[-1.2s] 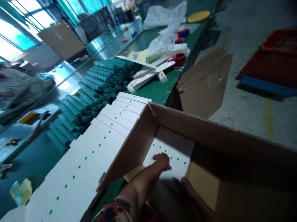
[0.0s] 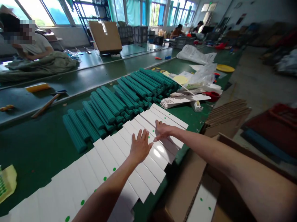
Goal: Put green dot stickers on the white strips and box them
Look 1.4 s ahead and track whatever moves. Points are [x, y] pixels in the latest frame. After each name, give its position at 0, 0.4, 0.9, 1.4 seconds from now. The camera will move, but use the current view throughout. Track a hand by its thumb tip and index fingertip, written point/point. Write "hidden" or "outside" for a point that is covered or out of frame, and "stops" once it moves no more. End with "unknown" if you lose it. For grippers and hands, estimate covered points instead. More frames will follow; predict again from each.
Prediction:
bunch of long white boxes with green dots: [159, 131] [158, 132] [161, 122] outside
left hand: [152, 142]/[149, 131] [152, 142]/[149, 131] [152, 142]/[149, 132] outside/[243, 212]
right hand: [156, 141]/[157, 121] [156, 137]/[158, 123] [162, 132]/[160, 115] unknown

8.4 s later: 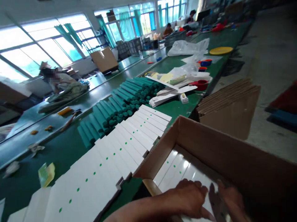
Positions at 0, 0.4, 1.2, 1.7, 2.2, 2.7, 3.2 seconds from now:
bunch of long white boxes with green dots: [123, 146] [123, 146] [123, 146] [123, 146] [128, 134] [130, 136] [118, 117]
left hand: [217, 221]/[207, 195] [122, 166]/[132, 163] [121, 127]/[120, 127] [128, 133]/[121, 122] [133, 139]/[130, 125] [130, 136]/[127, 124] [118, 200]/[125, 189]

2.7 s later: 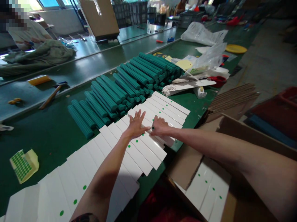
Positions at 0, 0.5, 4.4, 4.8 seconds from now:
bunch of long white boxes with green dots: [156, 128] [173, 107] outside outside
left hand: [149, 127]/[144, 112] outside [234, 196]/[235, 191] [213, 195]/[215, 188]
right hand: [151, 135]/[155, 119] [168, 116]/[169, 100] [240, 215]/outside [239, 216]/outside

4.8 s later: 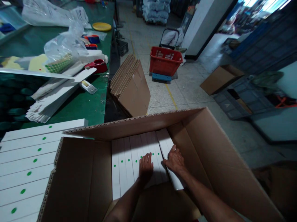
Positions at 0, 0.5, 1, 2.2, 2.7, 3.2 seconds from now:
bunch of long white boxes with green dots: [169, 157] hidden hidden [171, 146] stops
left hand: [152, 163]/[151, 153] [150, 170]/[152, 157] [153, 171]/[152, 157] [128, 167]/[123, 157] [158, 147]/[155, 145] [169, 144]/[167, 141]

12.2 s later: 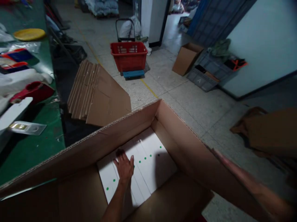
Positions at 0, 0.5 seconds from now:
left hand: [132, 156]/[123, 150] [136, 155]/[131, 148]

